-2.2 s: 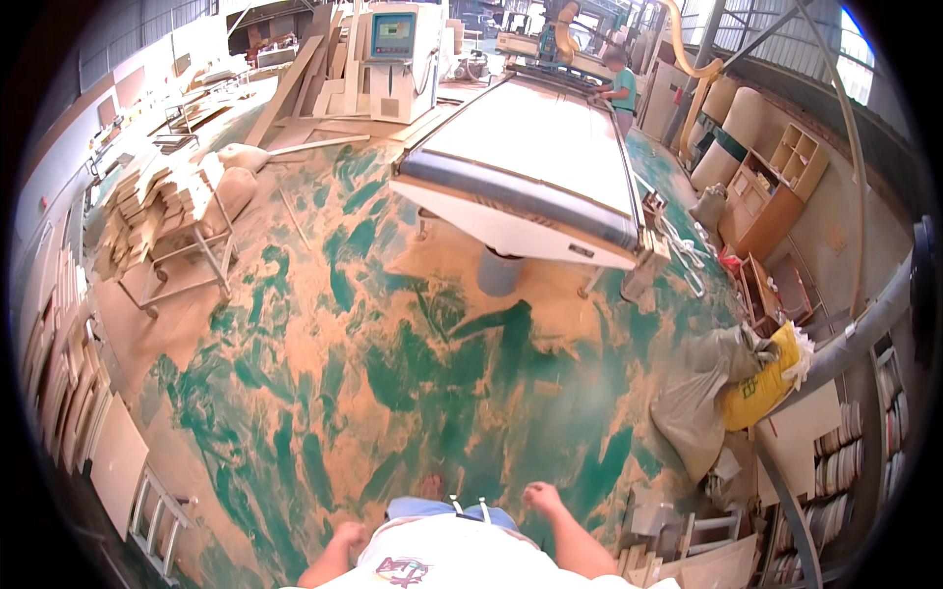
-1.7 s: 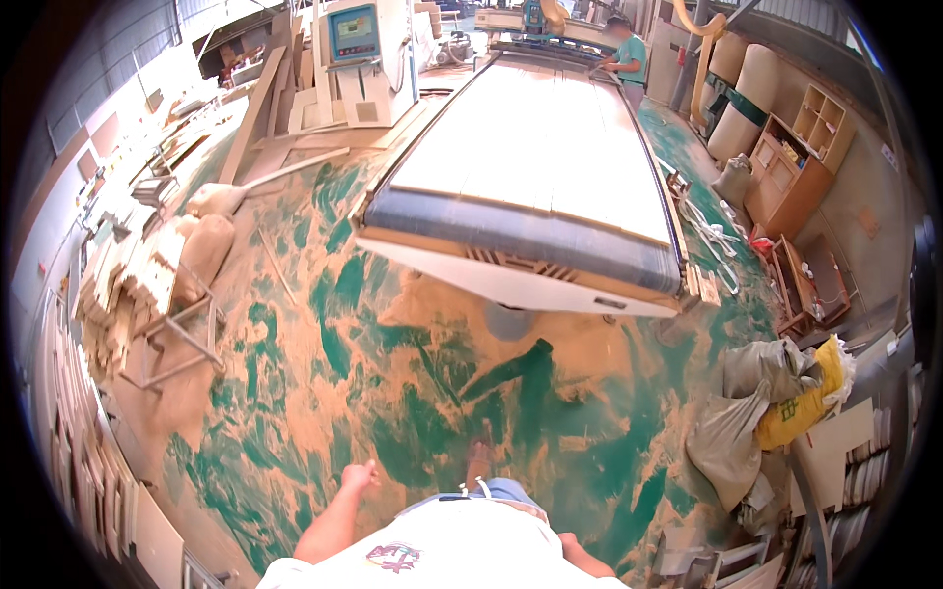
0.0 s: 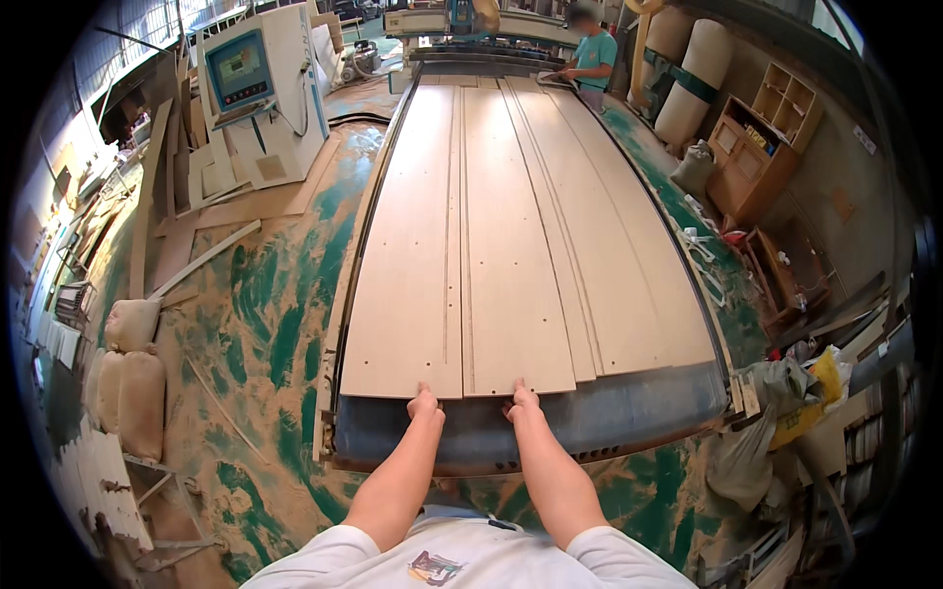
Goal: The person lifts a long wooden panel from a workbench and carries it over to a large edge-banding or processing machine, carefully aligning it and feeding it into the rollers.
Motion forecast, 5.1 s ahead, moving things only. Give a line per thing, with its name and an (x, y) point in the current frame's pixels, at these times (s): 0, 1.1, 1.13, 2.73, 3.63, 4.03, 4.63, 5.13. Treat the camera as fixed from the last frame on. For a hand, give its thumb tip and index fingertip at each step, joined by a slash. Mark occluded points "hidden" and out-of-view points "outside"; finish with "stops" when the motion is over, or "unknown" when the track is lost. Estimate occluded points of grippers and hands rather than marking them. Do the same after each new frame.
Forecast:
wide grooved wooden panel: (413, 221) (388, 358) stops
wide wooden panel with drilled holes: (501, 221) (496, 365) stops
long wooden panel with edge groove: (588, 221) (588, 221) (588, 221) (622, 279) (614, 328) stops
long plain wooden panel: (641, 224) (641, 224) (641, 224) (665, 269) (696, 333) (682, 312) (667, 290) (667, 290)
left hand: (419, 377)/(427, 388) (519, 477)/(522, 474) (536, 461)/(541, 458) (622, 439)/(615, 442) outside outside outside (431, 545)/(406, 545)
right hand: (516, 373)/(512, 383) (651, 440)/(645, 442) (656, 431)/(649, 434) (677, 414)/(668, 424) (711, 488)/(712, 483) (698, 474)/(699, 466) (700, 465)/(699, 456) (696, 454)/(698, 444)

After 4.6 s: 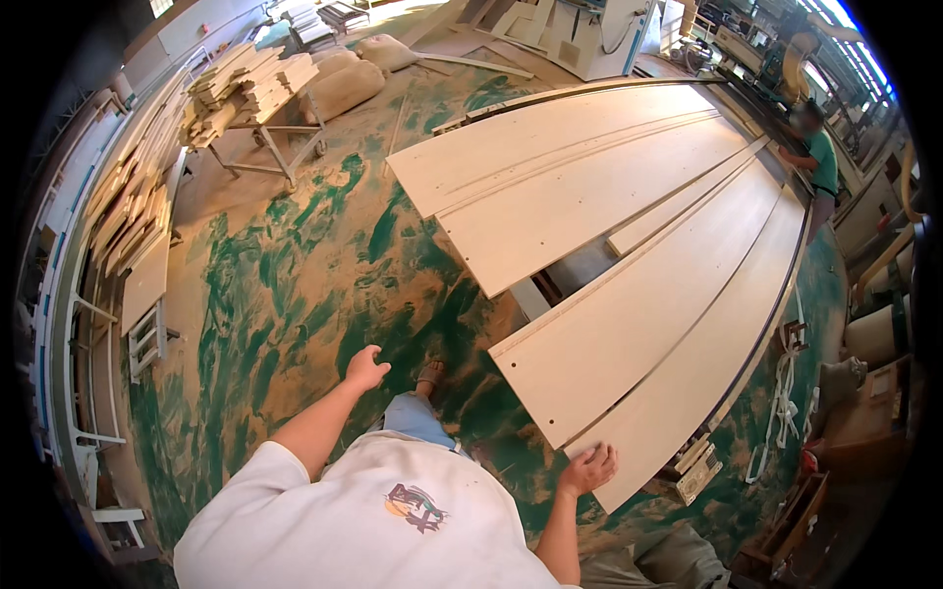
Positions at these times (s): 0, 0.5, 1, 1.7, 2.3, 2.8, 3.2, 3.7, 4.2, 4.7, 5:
left hand: (387, 364)/(379, 351) (416, 210)/(408, 196) (544, 158)/(530, 142) (398, 176)/(375, 179) (478, 178)/(475, 161) (576, 224)/(599, 205) (419, 289)/(458, 292) (448, 284)/(458, 284) (472, 293)/(495, 285) (437, 181)/(427, 166) (437, 183)/(429, 168)
right hand: (594, 451)/(604, 443) (604, 447)/(616, 446) (586, 366)/(605, 372) (590, 368)/(609, 372) (586, 357)/(607, 362) stops

